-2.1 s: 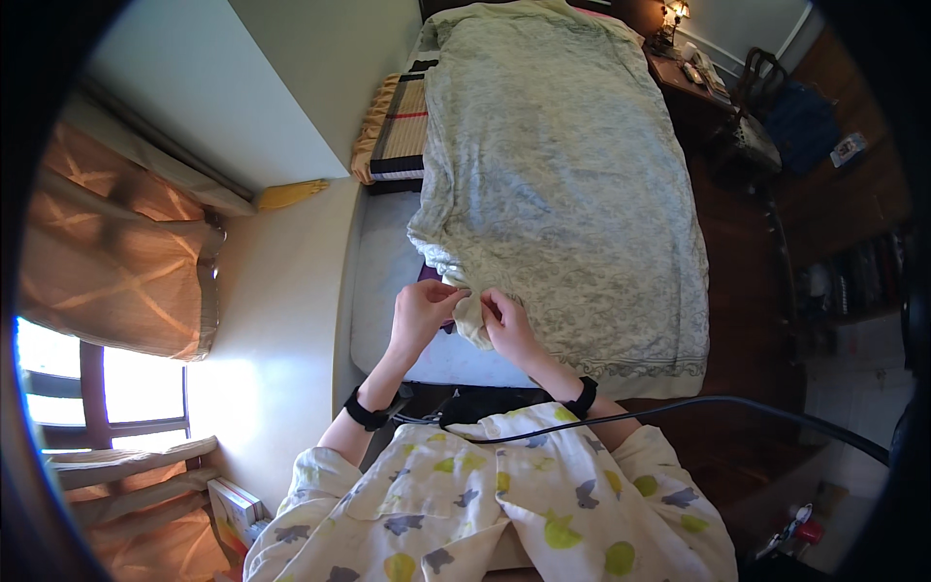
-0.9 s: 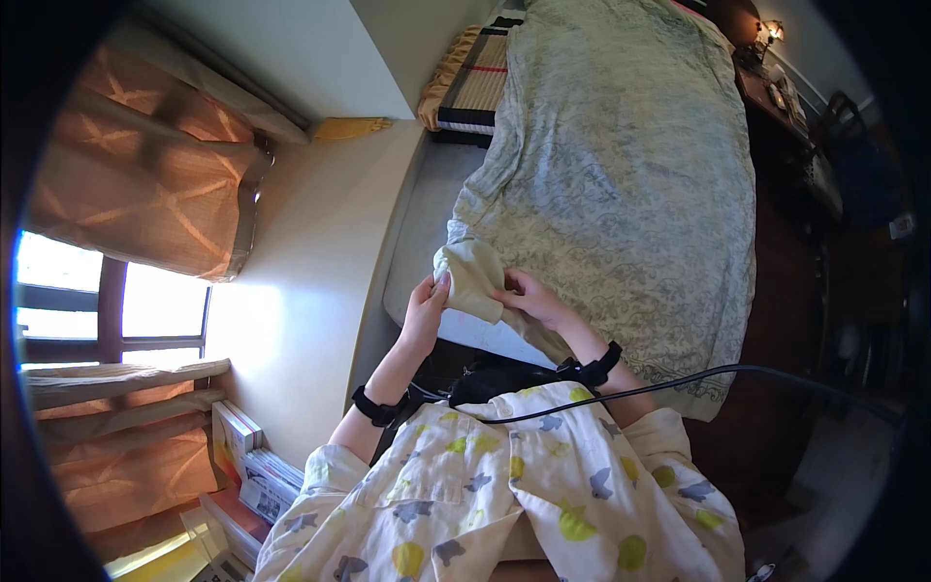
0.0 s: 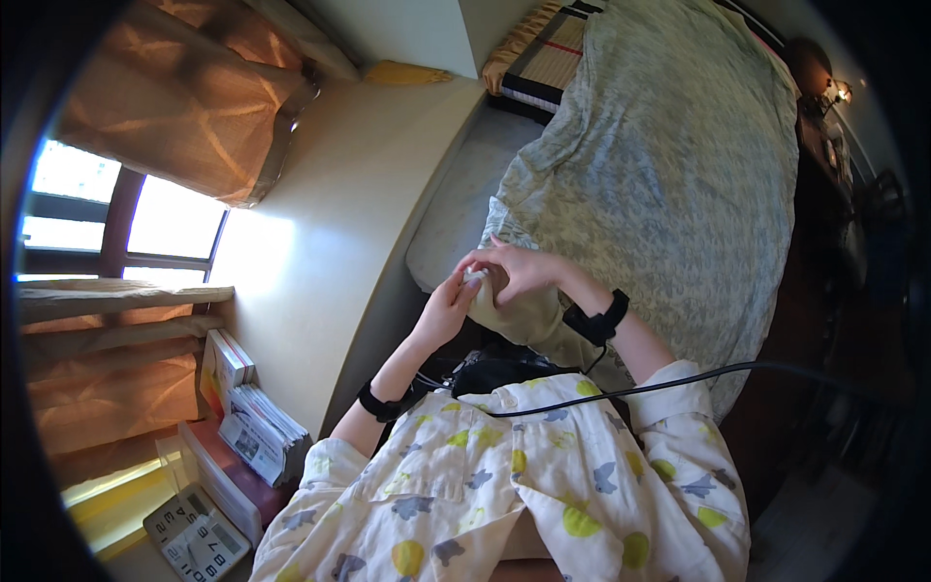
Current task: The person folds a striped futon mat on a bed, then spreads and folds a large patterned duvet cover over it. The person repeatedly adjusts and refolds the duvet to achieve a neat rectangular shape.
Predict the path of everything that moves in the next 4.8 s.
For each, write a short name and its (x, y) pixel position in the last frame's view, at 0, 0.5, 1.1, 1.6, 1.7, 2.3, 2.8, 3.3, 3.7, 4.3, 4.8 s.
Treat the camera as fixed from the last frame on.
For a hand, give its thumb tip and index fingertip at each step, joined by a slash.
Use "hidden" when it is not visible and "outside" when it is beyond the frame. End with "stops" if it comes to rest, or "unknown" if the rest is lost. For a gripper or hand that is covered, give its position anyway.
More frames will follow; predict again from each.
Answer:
pale green patterned duvet: (672, 178) (662, 176) (665, 182) (660, 200) (659, 203) (689, 226) (714, 275) (680, 241) (699, 260) (726, 284) (705, 279)
left hand: (475, 281)/(477, 285) (441, 296)/(435, 294) (468, 304)/(459, 291) (444, 276)/(447, 283) (454, 269)/(457, 278) (455, 205)/(467, 206) (402, 189)/(426, 181) (366, 207)/(367, 214) (362, 156)/(373, 153) (419, 133)/(429, 129) (336, 141)/(352, 133)
right hand: (502, 300)/(467, 272) (468, 283)/(468, 269) (464, 297)/(461, 284) (562, 339)/(574, 320) (555, 350)/(566, 334) (618, 345)/(639, 347) (674, 381)/(669, 371) (638, 384)/(635, 389) (662, 410)/(664, 403) (696, 394)/(696, 391) (704, 422)/(710, 413)

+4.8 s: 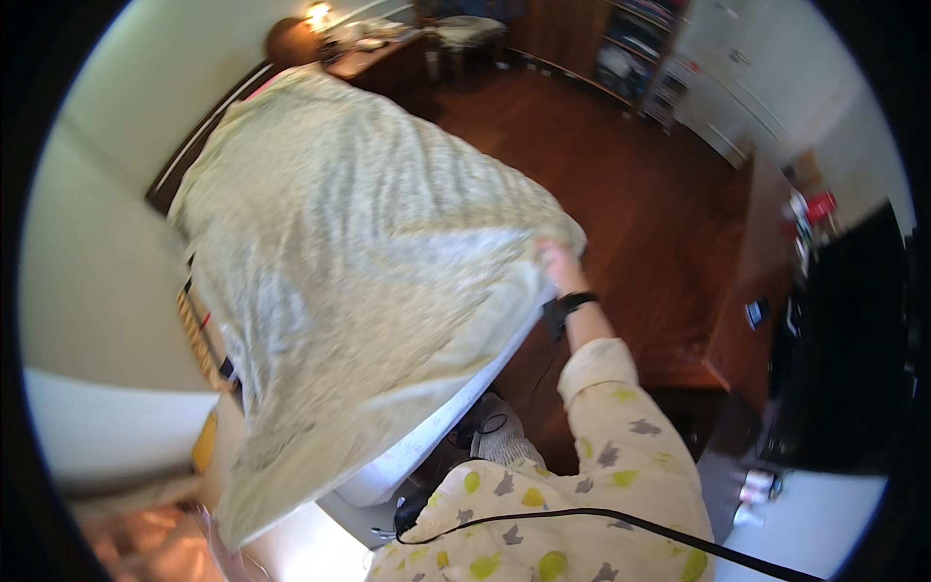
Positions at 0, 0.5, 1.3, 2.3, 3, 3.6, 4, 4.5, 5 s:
pale green patterned duvet: (356, 262) (323, 287) (337, 296) (395, 291) (346, 240) (331, 206) (370, 215) (383, 216) (384, 229)
left hand: (213, 521)/(214, 508) (308, 555)/(310, 549) (358, 526)/(363, 533) (356, 520)/(354, 520) (331, 505)/(329, 503) (353, 383)/(335, 374) (514, 291)/(480, 279) (540, 299)/(499, 280) (542, 298)/(507, 282)
right hand: (546, 243)/(538, 235) (562, 170)/(557, 166) (576, 254)/(580, 253) (562, 292)/(571, 293) (634, 352)/(630, 358) (634, 287)/(631, 291) (652, 251)/(652, 256) (620, 227)/(620, 229) (465, 265)/(469, 273)

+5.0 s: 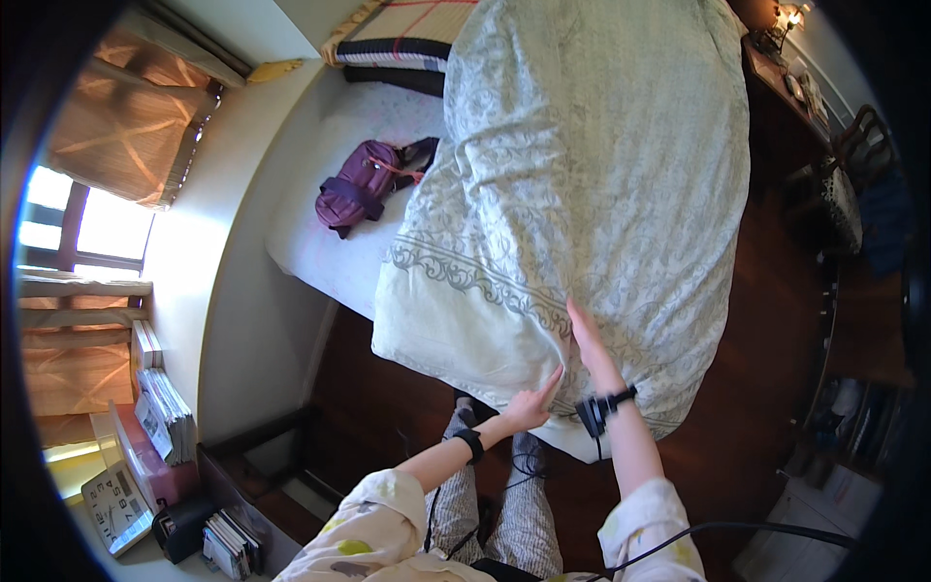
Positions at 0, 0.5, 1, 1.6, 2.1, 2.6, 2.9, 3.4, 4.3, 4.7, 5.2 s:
pale green patterned duvet: (589, 175) (588, 191) (585, 214) (580, 233) (565, 260) (556, 275) (554, 286) (561, 255) (604, 239) (670, 229) (630, 244)
left hand: (542, 413)/(556, 365) (536, 430)/(557, 379) (548, 418)/(552, 379) (381, 332)/(398, 340) (367, 336)/(376, 330) (345, 354)/(360, 349) (317, 349)/(329, 339) (273, 267)/(281, 268) (336, 280)/(348, 281) (205, 207)/(235, 197) (313, 306)/(334, 300)
right hand: (570, 302)/(563, 306) (596, 271)/(604, 273) (565, 313)/(570, 311) (560, 369)/(565, 363) (538, 408)/(550, 399) (519, 414)/(518, 414) (525, 408)/(528, 409) (437, 344)/(443, 356) (649, 401)/(635, 355) (703, 429)/(695, 396) (660, 479)/(653, 480)

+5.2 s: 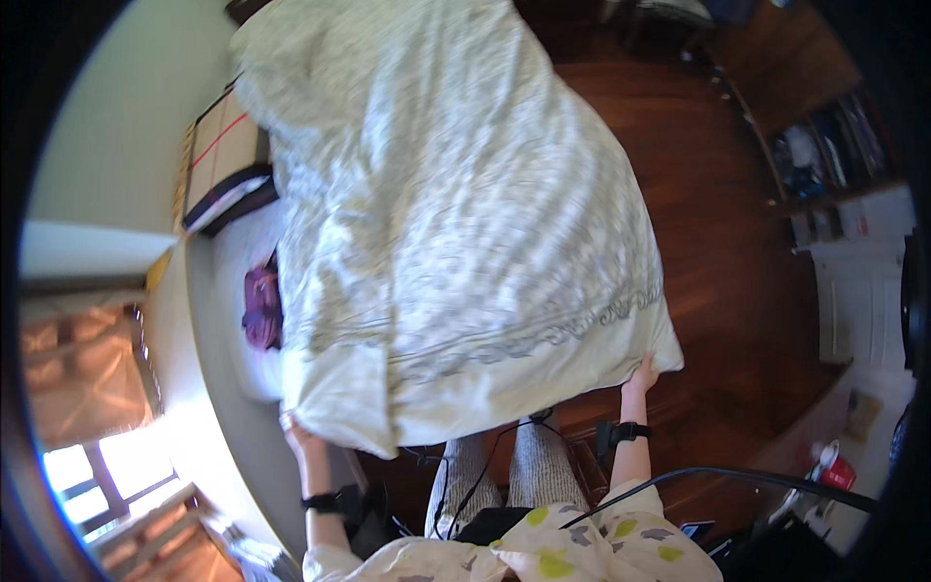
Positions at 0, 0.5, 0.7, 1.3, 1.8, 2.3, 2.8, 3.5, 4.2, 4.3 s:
pale green patterned duvet: (451, 196) (411, 214) (408, 223) (401, 238) (419, 252) (432, 226) (421, 216) (416, 171) (387, 158) (388, 158)
left hand: (284, 409)/(296, 396) (322, 430)/(333, 409) (293, 426)/(312, 404) (316, 400)/(322, 399) (334, 413)/(333, 410) (345, 406)/(334, 405) (319, 355)/(317, 370) (324, 367)/(323, 377) (341, 247)/(312, 279) (350, 248)/(312, 278)
right hand: (652, 348)/(652, 352) (417, 368)/(440, 354) (418, 372)/(425, 365) (455, 371)/(460, 365) (470, 365)/(478, 359) (468, 374)/(479, 376) (471, 369)/(480, 371) (478, 374)/(485, 376) (399, 231)/(414, 226) (394, 229)/(409, 225)

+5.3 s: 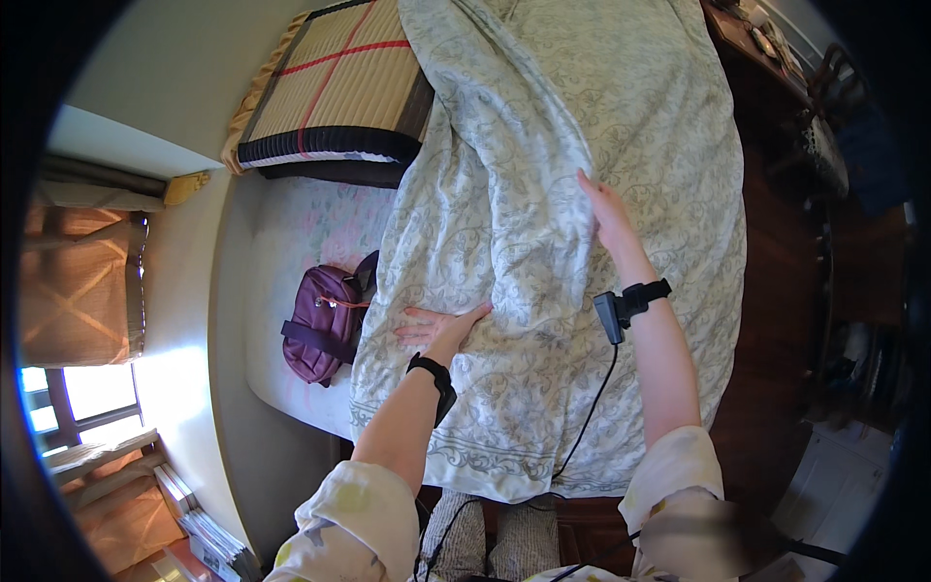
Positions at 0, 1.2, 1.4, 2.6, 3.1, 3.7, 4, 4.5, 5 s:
pale green patterned duvet: (575, 204) (541, 184) (533, 185) (535, 192) (542, 198) (532, 197) (534, 197) (534, 202) (538, 208)
left hand: (490, 307)/(418, 316) (406, 201)/(409, 208) (388, 204)/(400, 209) (390, 205)/(391, 209) (352, 201)/(351, 206) (393, 208)/(387, 214) (352, 218)/(347, 225) (393, 212)/(386, 217) (435, 210)/(417, 215)
right hand: (583, 169)/(574, 181) (416, 236)/(429, 204) (427, 214)/(445, 205) (498, 181)/(503, 184) (492, 180)/(501, 178) (484, 186)/(492, 186) (469, 190)/(474, 187) (458, 194)/(461, 192) (456, 193)/(459, 190)

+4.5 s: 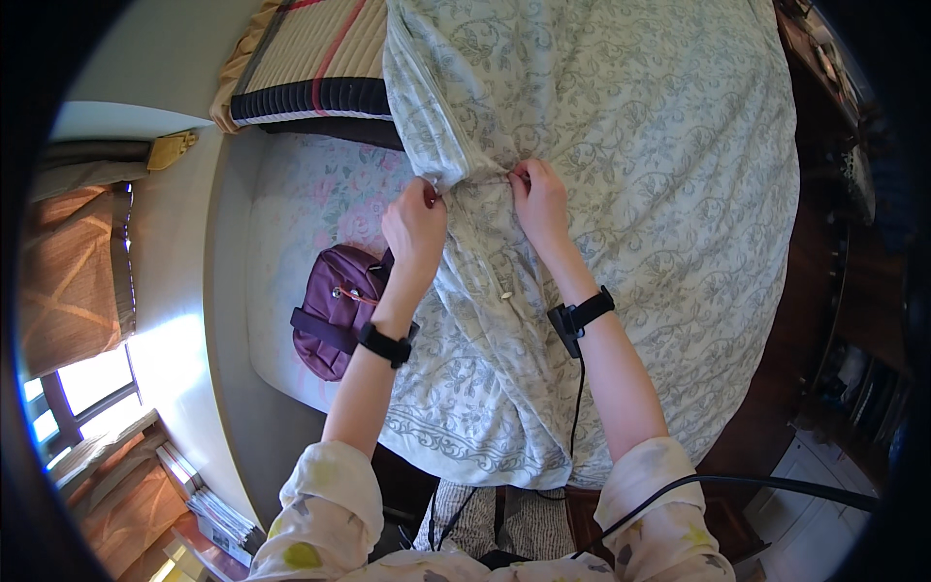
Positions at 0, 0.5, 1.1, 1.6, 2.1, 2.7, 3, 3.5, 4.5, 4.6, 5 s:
pale green patterned duvet: (608, 204) (611, 211) (666, 256) (701, 220) (696, 238) (635, 195) (618, 192) (617, 188) (651, 183) (653, 178) (674, 223)
left hand: (435, 192)/(425, 196) (489, 195)/(462, 195) (566, 199)/(548, 193) (288, 103)/(287, 95) (314, 25)/(319, 41) (180, 102)/(215, 92) (145, 98)/(198, 75) (136, 112)/(180, 86) unknown
right hand: (516, 176)/(520, 174) (513, 175)/(518, 172) (618, 173)/(627, 164) (729, 389)/(728, 384) (531, 216)/(550, 182) (522, 171)/(540, 150) (513, 165)/(517, 153) (601, 204)/(602, 204) (515, 211)/(539, 184) (528, 209)/(545, 190) (777, 174)/(745, 174)

